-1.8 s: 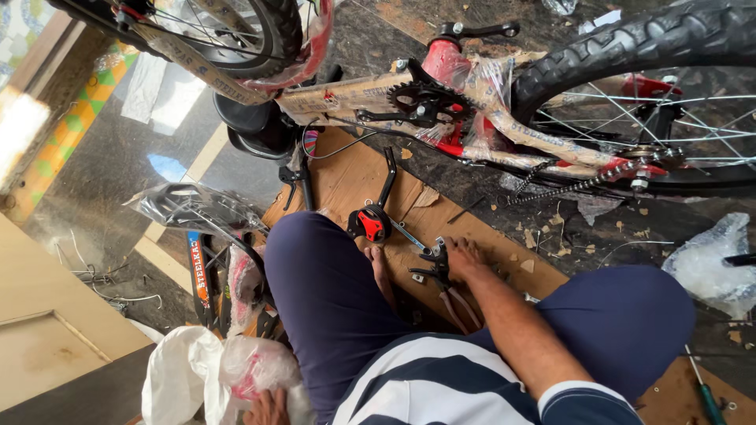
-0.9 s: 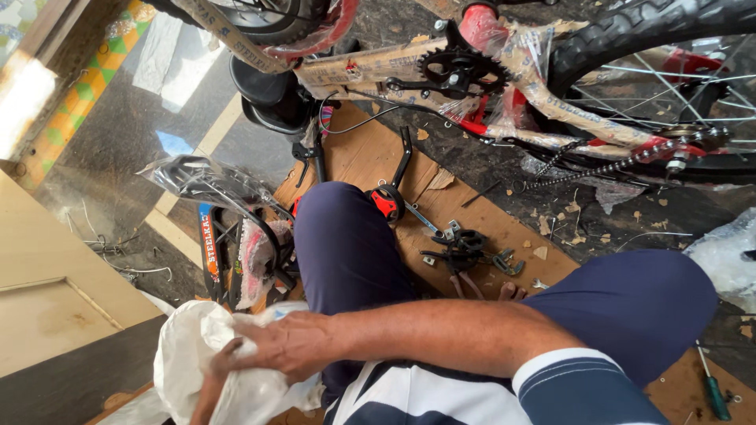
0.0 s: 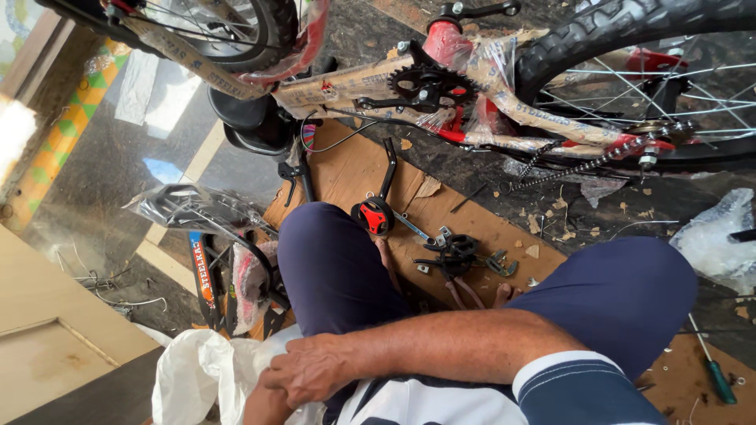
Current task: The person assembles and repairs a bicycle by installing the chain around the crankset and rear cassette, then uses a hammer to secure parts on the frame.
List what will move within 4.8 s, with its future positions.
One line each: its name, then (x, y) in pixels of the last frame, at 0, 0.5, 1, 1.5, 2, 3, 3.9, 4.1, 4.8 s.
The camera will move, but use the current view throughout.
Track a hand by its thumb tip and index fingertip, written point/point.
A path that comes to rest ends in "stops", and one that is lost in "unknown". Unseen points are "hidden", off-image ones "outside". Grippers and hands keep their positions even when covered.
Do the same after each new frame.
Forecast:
black pedal with yellow reflectors: (455, 261) (455, 261) (455, 261) (455, 261) (455, 261) (455, 261) (475, 160) (463, 164) (424, 164)
black pedal with yellow reflectors: (464, 244) (464, 244) (456, 234) (449, 226) (501, 218) (476, 232) (453, 221) stops
black crankset with chainring: (430, 87) (430, 87) (430, 87) (430, 87) (430, 82) (430, 93) (441, 72) stops
white plastic bag: (213, 378) (223, 376) (234, 386) (203, 353) stops
clear plastic packet with red print: (283, 345) (291, 353) (285, 357) (279, 362) hidden hidden hidden hidden hidden
left hand: (294, 391)/(299, 376) (296, 401)/(298, 383) (300, 394)/(299, 376) (318, 245)/(297, 212) (418, 127)/(414, 110) (435, 142)/(431, 128) (453, 177)/(444, 157) (440, 170)/(439, 149) (426, 144)/(425, 127)
right hand: (305, 401)/(311, 397) (319, 409)/outside (399, 235)/(404, 221) (452, 227)/(452, 204) (516, 219)/(509, 191) (474, 242)/(478, 226) (471, 175)/(486, 154) (459, 179)/(463, 162) (424, 186)/(416, 178)

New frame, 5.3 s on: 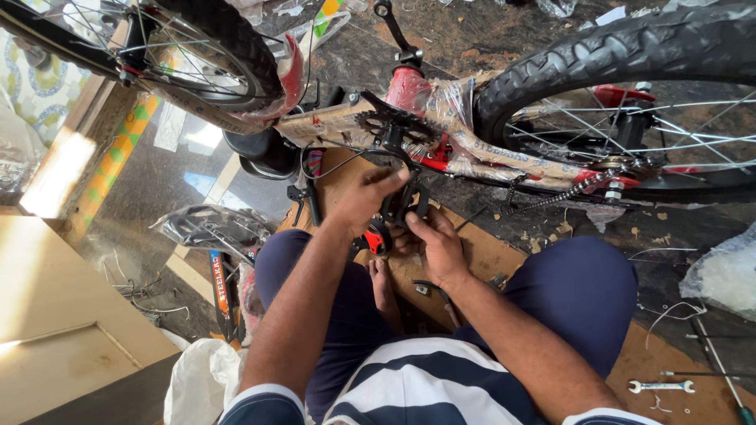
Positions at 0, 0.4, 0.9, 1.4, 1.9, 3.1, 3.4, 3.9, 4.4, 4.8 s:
black pedal with yellow reflectors: (408, 204) (404, 203) (403, 199) (392, 206) (406, 208) (434, 209) stops
blue-handled wrench: hidden hidden hidden (609, 388) (524, 361) (467, 202) (424, 193) (455, 188) (416, 184) (434, 186)
left hand: (406, 175)/(404, 173) (411, 173)/(410, 178) (409, 182)/(399, 165) (395, 190)/(400, 161) (408, 187)/(412, 160) (435, 198)/(427, 170) stops
right hand: (412, 215)/(403, 214) (406, 214)/(403, 213) (410, 213)/(404, 208) (628, 276)/(634, 265) (526, 368)/(530, 362) (513, 209)/(514, 195) (474, 192)/(459, 183) (486, 183)/(488, 169) (453, 188)/(443, 178) (464, 198)/(452, 184)

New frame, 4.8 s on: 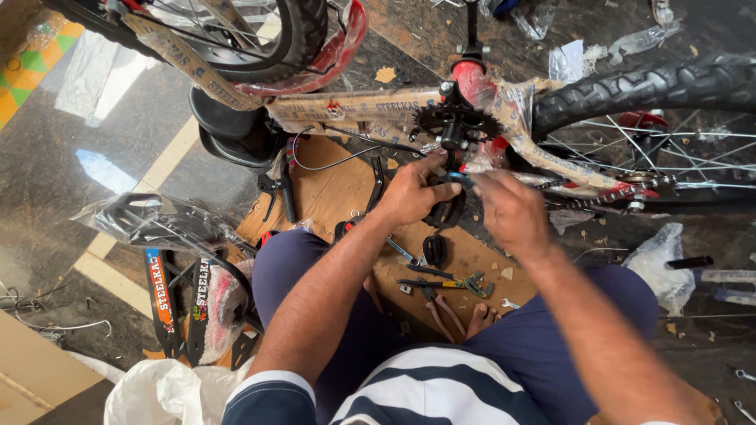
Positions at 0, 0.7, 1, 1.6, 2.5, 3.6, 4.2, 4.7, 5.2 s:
blue-handled wrench: (463, 179) (494, 200) (460, 172) (464, 177) (470, 182) (493, 182) (481, 176) (473, 172) (482, 180)
right hand: (483, 194)/(473, 180) (515, 211)/(504, 194) (492, 186)/(490, 184) (460, 185)/(472, 187) (486, 195)/(477, 180) (514, 196)/(508, 180) (438, 150)/(428, 142) (493, 175)/(498, 167) (426, 204)/(423, 200)

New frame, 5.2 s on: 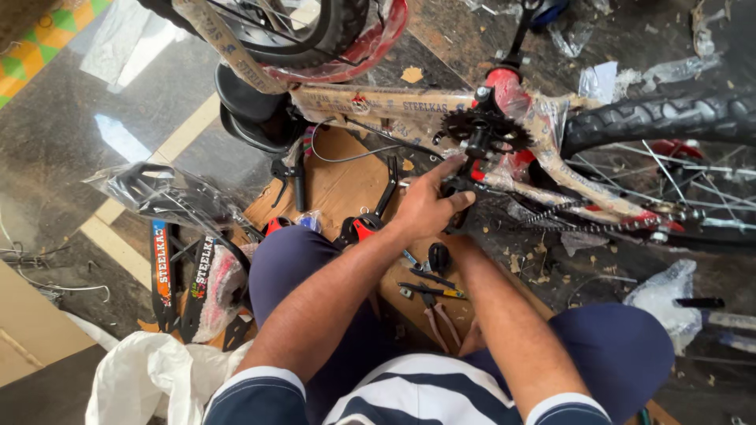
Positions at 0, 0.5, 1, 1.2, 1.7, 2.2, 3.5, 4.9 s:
blue-handled wrench: (497, 192) (504, 201) (475, 178) (473, 182) (483, 201) (464, 180) (470, 180) (481, 188)
right hand: (433, 209)/(431, 204) (528, 213)/(524, 201) (508, 194)/(499, 182) (484, 210)/(479, 194) (495, 219)/(491, 203) (497, 196)/(498, 190) (506, 195)/(499, 181) (514, 211)/(500, 196)

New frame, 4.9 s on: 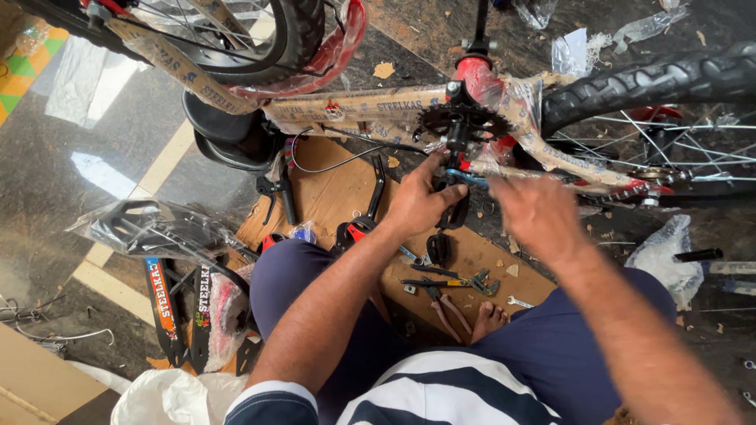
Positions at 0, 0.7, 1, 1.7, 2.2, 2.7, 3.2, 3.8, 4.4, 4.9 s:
black pedal with yellow reflectors: (454, 207) (453, 206) (454, 206) (455, 205) (454, 207) (454, 205) (453, 206) (437, 202) (431, 196) (450, 188)
blue-handled wrench: (470, 178) (500, 190) (467, 173) (467, 174) (468, 175) (471, 175) (475, 174) (457, 179) (473, 190) (425, 275)
black crankset with chainring: (463, 124) (463, 124) (463, 124) (463, 124) (463, 124) (463, 124) (463, 124) (478, 132) (477, 128) (455, 106)
left hand: (462, 192)/(447, 157) (462, 189)/(443, 155) (461, 189)/(445, 155) (463, 191)/(445, 153) (465, 192)/(448, 158) (462, 191)/(446, 159) (463, 187)/(444, 150) (448, 185)/(437, 156) (439, 179)/(429, 154) (453, 174)/(432, 164)
right hand: (505, 198)/(489, 184) (521, 205)/(517, 189) (509, 193)/(490, 168) (472, 216)/(467, 201) (505, 193)/(499, 180) (436, 194)/(423, 179) (517, 194)/(497, 172) (473, 187)/(476, 180) (479, 210)/(486, 214) (441, 278)/(433, 272)

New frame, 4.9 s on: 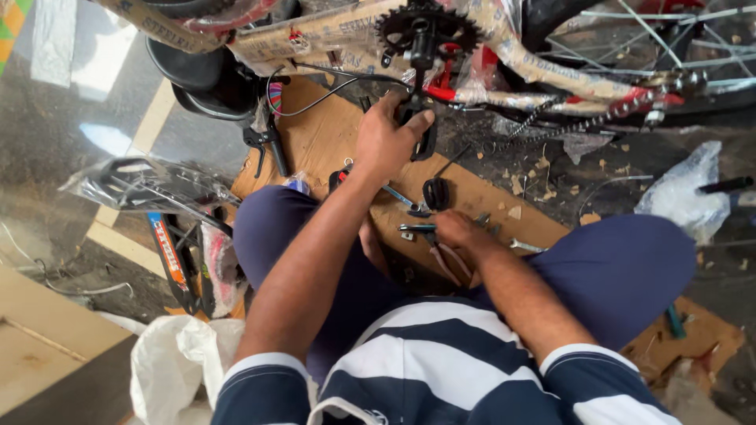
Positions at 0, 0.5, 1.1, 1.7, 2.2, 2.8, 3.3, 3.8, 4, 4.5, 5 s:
black pedal with yellow reflectors: (421, 132) (406, 105) stops
black pedal with yellow reflectors: (437, 194) (415, 197) outside outside outside outside outside outside outside outside outside
blue-handled wrench: (423, 228) (427, 221) (435, 206) stops
black crankset with chainring: (426, 33) (404, 37) (413, 28) (416, 9) stops
left hand: (429, 116)/(409, 106) outside outside outside outside outside outside outside outside outside outside
right hand: (440, 231)/(433, 225) (416, 193)/(412, 170) outside outside outside outside outside outside outside outside outside

